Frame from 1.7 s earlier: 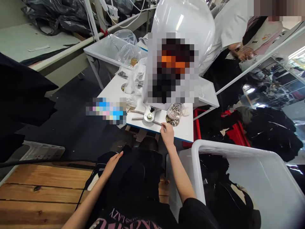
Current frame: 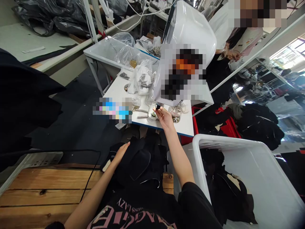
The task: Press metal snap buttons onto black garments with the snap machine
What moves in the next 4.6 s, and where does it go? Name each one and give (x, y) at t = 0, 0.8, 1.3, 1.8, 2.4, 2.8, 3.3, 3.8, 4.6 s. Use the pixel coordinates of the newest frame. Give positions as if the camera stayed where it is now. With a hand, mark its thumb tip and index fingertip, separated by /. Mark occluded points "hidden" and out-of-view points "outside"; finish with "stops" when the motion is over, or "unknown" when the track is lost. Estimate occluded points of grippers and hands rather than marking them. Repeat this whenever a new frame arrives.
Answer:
black garment: (139, 162) (134, 163) (137, 161) (141, 161) (148, 160) stops
right hand: (158, 108)/(160, 109) (116, 122)/(119, 113) (181, 105)/(179, 105) (175, 108)/(174, 108) (168, 125)/(170, 123) (149, 143)/(150, 138) (155, 139)/(153, 139) (154, 145)/(154, 142) (153, 150)/(155, 147)

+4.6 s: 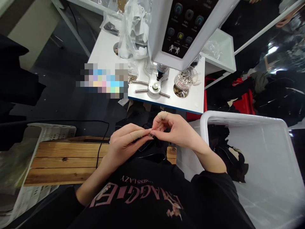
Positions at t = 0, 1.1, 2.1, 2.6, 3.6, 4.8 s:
black garment: (148, 148) (148, 148) (148, 148) (148, 148) (148, 148) (152, 187)
small metal snap button: (152, 135) (150, 116) (157, 83) (156, 84) hidden hidden
left hand: (148, 138)/(152, 131) (150, 122)/(149, 114) (141, 122)/(144, 123) (141, 123)/(144, 123) (141, 128)/(140, 123) (156, 199)/(173, 181)
right hand: (152, 134)/(154, 130) (154, 116)/(152, 116) (156, 83)/(157, 86) (157, 83)/(157, 85) (162, 99)/(162, 97) (170, 188)/(162, 182)

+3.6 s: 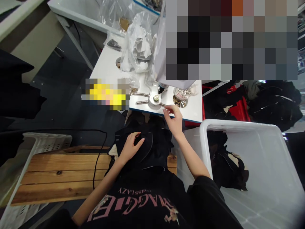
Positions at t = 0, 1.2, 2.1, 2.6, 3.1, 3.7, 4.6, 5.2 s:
black garment: (144, 145) (159, 213) (184, 228) hidden hidden (145, 165) (145, 144) (149, 134)
left hand: (142, 139)/(141, 134) (164, 223)/(181, 201) (187, 206)/(179, 206) unknown
right hand: (163, 112)/(163, 109) (176, 208)/(167, 201) outside unknown

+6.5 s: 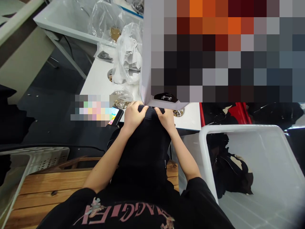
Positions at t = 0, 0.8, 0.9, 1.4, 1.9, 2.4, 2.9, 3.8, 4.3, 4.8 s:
black garment: (145, 143) (145, 143) (146, 144) (145, 147) (144, 147) (144, 148) (145, 148) (145, 148) (144, 147) (144, 171)
left hand: (147, 106)/(144, 109) (147, 106)/(145, 107) (147, 106)/(145, 107) (148, 106)/(145, 108) (147, 106)/(145, 108) (147, 106)/(145, 107) (151, 111)/(149, 106) (151, 112)/(149, 106) (152, 113)/(150, 104) (132, 153)/(140, 154)
right hand: (157, 107)/(157, 107) (156, 107)/(157, 107) (156, 107)/(156, 107) (156, 107)/(156, 108) (157, 108)/(155, 107) (157, 108)/(155, 107) (157, 108)/(155, 107) (157, 108)/(155, 107) (159, 108)/(157, 107) (164, 151)/(158, 153)

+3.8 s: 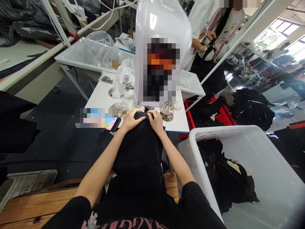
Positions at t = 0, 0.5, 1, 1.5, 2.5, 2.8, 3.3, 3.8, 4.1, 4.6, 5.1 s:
black garment: (140, 149) (140, 146) (140, 162) (136, 158) (140, 169) (139, 167) (138, 167) (138, 165) (138, 167) (139, 145) (139, 141)
left hand: (144, 117)/(142, 113) (145, 117)/(143, 110) (129, 147)/(135, 146) (127, 154)/(132, 152) (132, 159)/(133, 157) (129, 168)/(132, 169) (128, 167)/(130, 170) (127, 166)/(129, 168) (130, 149)/(136, 145) (138, 115)/(136, 117) (137, 112)/(135, 114)
right hand: (149, 113)/(147, 113) (150, 112)/(149, 112) (156, 145)/(151, 146) (146, 158)/(146, 146) (157, 157)/(158, 155) (159, 161)/(155, 166) (157, 161)/(154, 166) (157, 160)/(153, 164) (158, 145)/(157, 144) (151, 117)/(152, 117) (150, 113)/(151, 114)

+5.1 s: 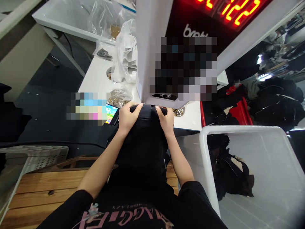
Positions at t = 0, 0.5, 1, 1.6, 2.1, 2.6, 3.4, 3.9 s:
left hand: (141, 105)/(140, 106) (142, 106)/(140, 106) (142, 105)/(141, 106) (141, 106)/(141, 107) (142, 106)/(141, 108) (143, 107)/(142, 108) (148, 111)/(150, 106) (149, 112)/(149, 107)
right hand: (158, 107)/(159, 108) (158, 107)/(159, 107) (159, 108)/(160, 108) (159, 108)/(160, 108) (159, 109)/(160, 109) (159, 113)/(153, 109) (151, 111)/(151, 106) (152, 111)/(152, 107)

